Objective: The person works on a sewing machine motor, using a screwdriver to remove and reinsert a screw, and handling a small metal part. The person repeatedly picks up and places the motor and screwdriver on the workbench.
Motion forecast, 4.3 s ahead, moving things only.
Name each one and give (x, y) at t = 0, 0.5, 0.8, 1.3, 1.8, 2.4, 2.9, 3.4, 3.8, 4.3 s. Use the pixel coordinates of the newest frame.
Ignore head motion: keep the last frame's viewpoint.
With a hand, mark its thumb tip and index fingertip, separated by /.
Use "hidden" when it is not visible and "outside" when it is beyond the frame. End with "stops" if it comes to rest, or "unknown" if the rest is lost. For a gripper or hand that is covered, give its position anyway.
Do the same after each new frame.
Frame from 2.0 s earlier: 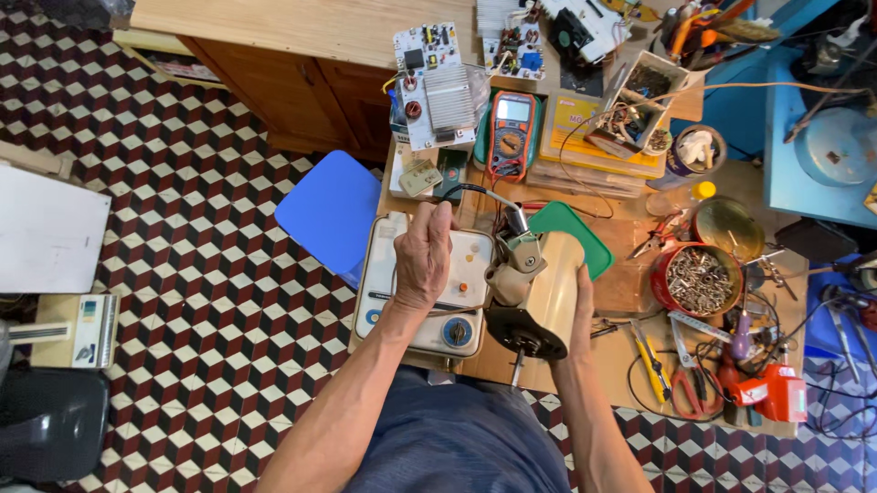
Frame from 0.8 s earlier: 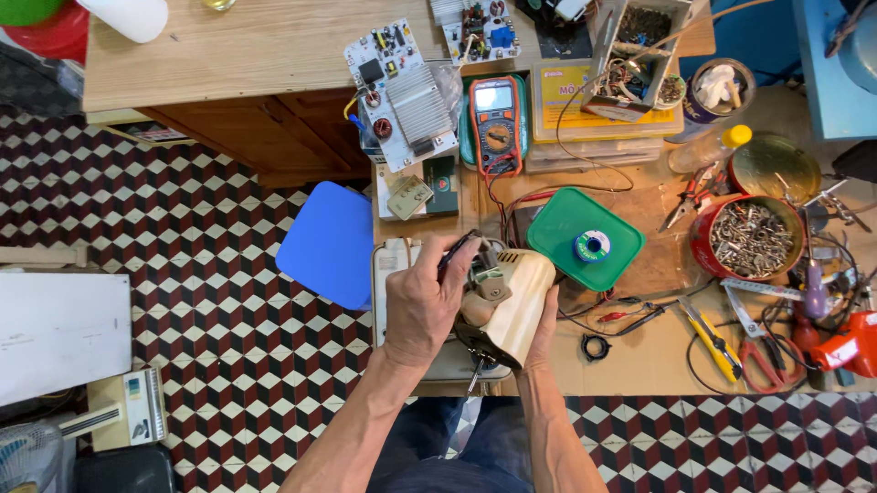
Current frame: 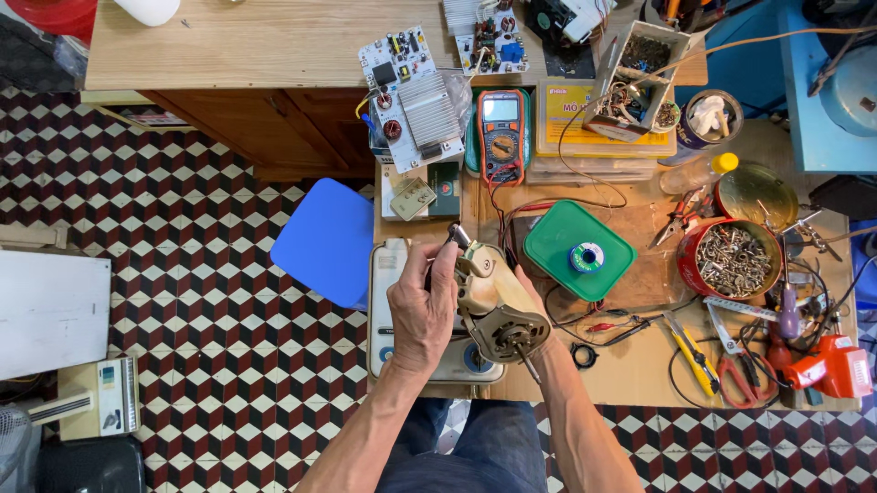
cream fan motor head: (499, 301) (505, 283) (515, 278) (504, 275) (510, 287) (515, 275) (513, 265) (487, 249) (492, 252) (498, 251)
left hand: (449, 250)/(455, 261) (436, 253)/(449, 265) (452, 259)/(456, 270) (476, 274)/(469, 284) (499, 297)/(492, 293) (493, 281)/(484, 281) (490, 281)/(481, 275) (497, 282)/(487, 277) (493, 281)/(482, 280) (492, 279)/(482, 289)
right hand: (520, 265)/(480, 263) (562, 274)/(512, 279) (584, 296)/(542, 286) (542, 299)/(523, 286) (535, 322)/(522, 305) (492, 318)/(488, 323) (478, 304)/(480, 321) stops

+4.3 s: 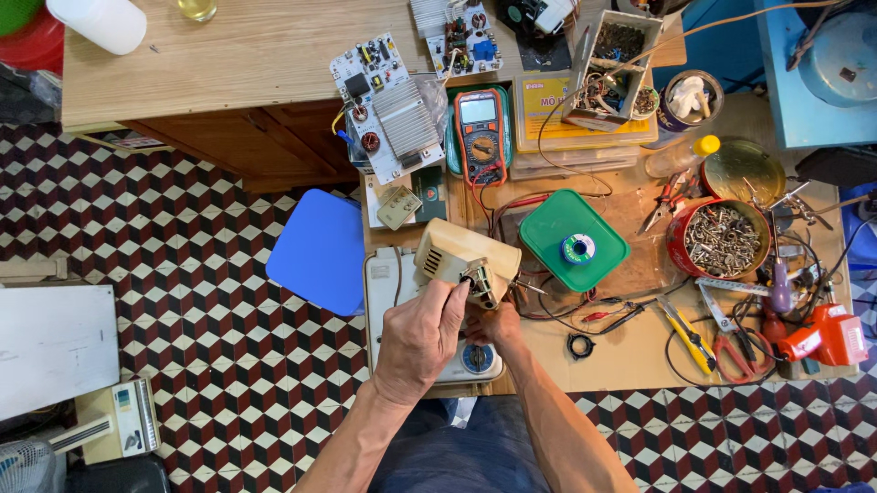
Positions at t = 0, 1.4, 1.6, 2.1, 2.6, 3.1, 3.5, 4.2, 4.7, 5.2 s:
cream fan motor head: (469, 260) (461, 259) (463, 257) (461, 255) (465, 254) (488, 246) (622, 174) (730, 42) (656, 100) (491, 279)
left hand: (464, 290)/(455, 300) (451, 285)/(443, 299) (452, 285)/(444, 300) (453, 285)/(446, 300) (448, 288)/(440, 305) (447, 292)/(445, 298) (420, 317)/(440, 311) (369, 328)/(429, 304) (452, 342)/(443, 327) (438, 310)/(431, 304)
right hand: (466, 303)/(471, 318) (497, 252)/(482, 272) (496, 266)/(482, 283) (493, 267)/(480, 278) (512, 254)/(483, 267) (531, 262)/(508, 257) (667, 233)/(643, 186) (796, 211)/(792, 85) (744, 293)/(695, 172) unknown

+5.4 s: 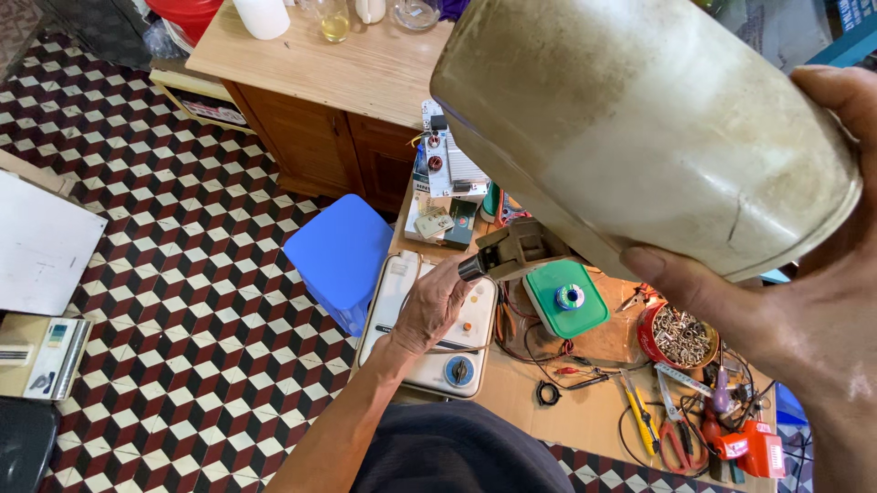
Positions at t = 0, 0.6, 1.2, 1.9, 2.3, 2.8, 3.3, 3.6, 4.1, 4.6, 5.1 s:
cream fan motor head: (641, 137) (636, 134) (608, 141) (587, 164) (581, 174) (602, 156) (578, 164) (541, 166) (550, 184) (444, 129) (431, 128)
left hand: (475, 280)/(474, 266) (483, 277)/(476, 279) (483, 298)/(461, 242) (472, 265)/(474, 258) (465, 265)/(462, 254) (464, 270)/(467, 260) (503, 321)/(462, 228) (356, 284)/(372, 257) (439, 304)/(442, 257) (505, 270)/(488, 218) (493, 268)/(470, 231)
right hand: (627, 255)/(787, 81) (622, 252)/(775, 94) (607, 248)/(745, 108) (588, 257)/(718, 134) (585, 256)/(699, 139) (610, 250)/(716, 142) (584, 264)/(701, 128) (553, 267)/(666, 123) (551, 283)/(661, 148) (495, 215)/(581, 77) (484, 238)/(555, 33)

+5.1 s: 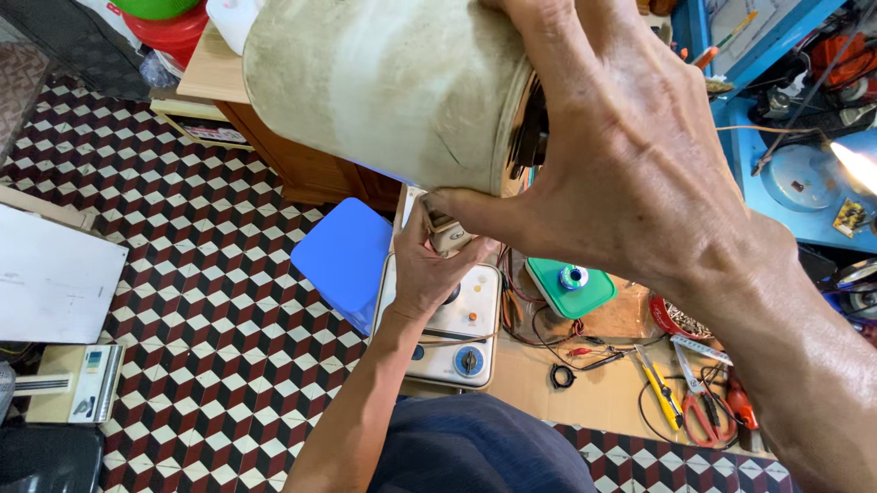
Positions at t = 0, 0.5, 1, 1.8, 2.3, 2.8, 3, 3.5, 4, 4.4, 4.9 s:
cream fan motor head: (395, 93) (410, 95) (378, 102) (387, 119) (354, 149) (378, 153) (366, 140) (347, 121) (334, 106) (346, 79) (344, 89)
left hand: (490, 240)/(463, 207) (480, 240)/(450, 207) (458, 230)/(434, 211) (477, 231)/(438, 209) (470, 227)/(456, 218) (469, 224)/(458, 221) (467, 218)/(454, 216) (465, 204)/(461, 210) (466, 188)/(459, 196) (473, 166)/(470, 175) (472, 158)/(465, 164)
right hand: (465, 200)/outside (462, 192)/(525, 5) (449, 195)/(507, 8) (478, 220)/(525, 21) (461, 214)/(486, 46) (410, 58)/(420, 33) (596, 107)/(569, 143) (475, 307)/(486, 323) (478, 302)/(492, 324) stops

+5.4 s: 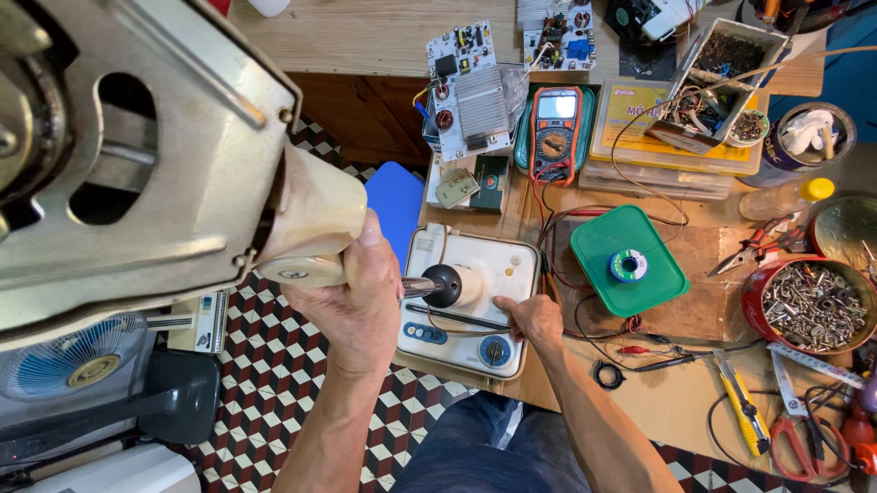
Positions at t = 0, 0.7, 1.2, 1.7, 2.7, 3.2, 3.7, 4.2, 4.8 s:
cream fan motor head: (137, 164) outside (164, 63) (63, 89) hidden hidden hidden hidden hidden
left hand: (374, 223)/(372, 234) (387, 229)/(386, 235) (434, 270)/(376, 231) (400, 382)/(366, 312) (307, 368)/(330, 325) (304, 393)/(329, 317) (290, 388)/(290, 317) (298, 372)/(299, 317) (289, 374)/(288, 324)
right hand: (495, 300)/(514, 326) (505, 205)/(500, 179) (257, 345)/(248, 202) (187, 335)/(225, 186) unknown

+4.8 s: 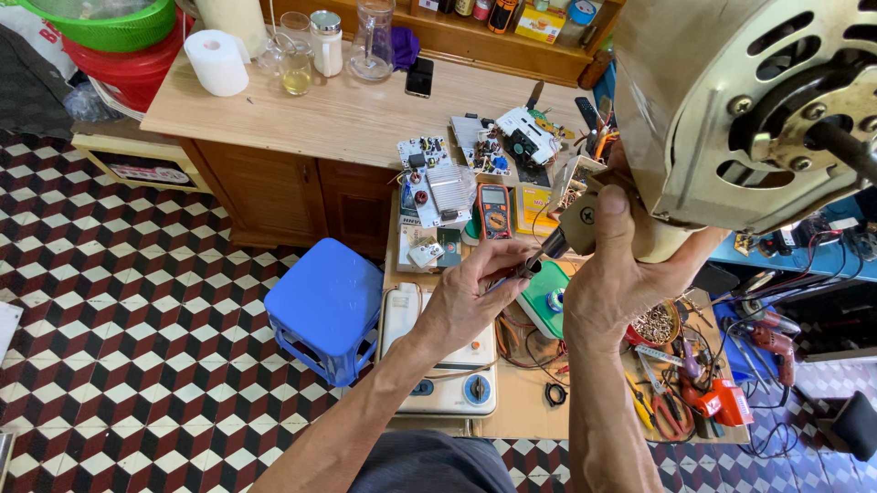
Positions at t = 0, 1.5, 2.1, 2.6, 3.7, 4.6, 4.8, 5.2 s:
cream fan motor head: (751, 116) (724, 156) (716, 156) (712, 160) (712, 152) (738, 173) (739, 166) (729, 157)
left hand: (522, 284)/(526, 250) (526, 280)/(528, 252) (528, 283)/(531, 251) (530, 285)/(528, 258) (531, 291)/(534, 253) (537, 284)/(532, 254) stops
right hand: (615, 186)/(699, 167) (591, 217)/(671, 214) (594, 220)/(668, 214) (609, 214)/(693, 210) (593, 221)/(666, 215) (592, 234)/(652, 215) (585, 234)/(644, 215) (580, 221)/(668, 211)

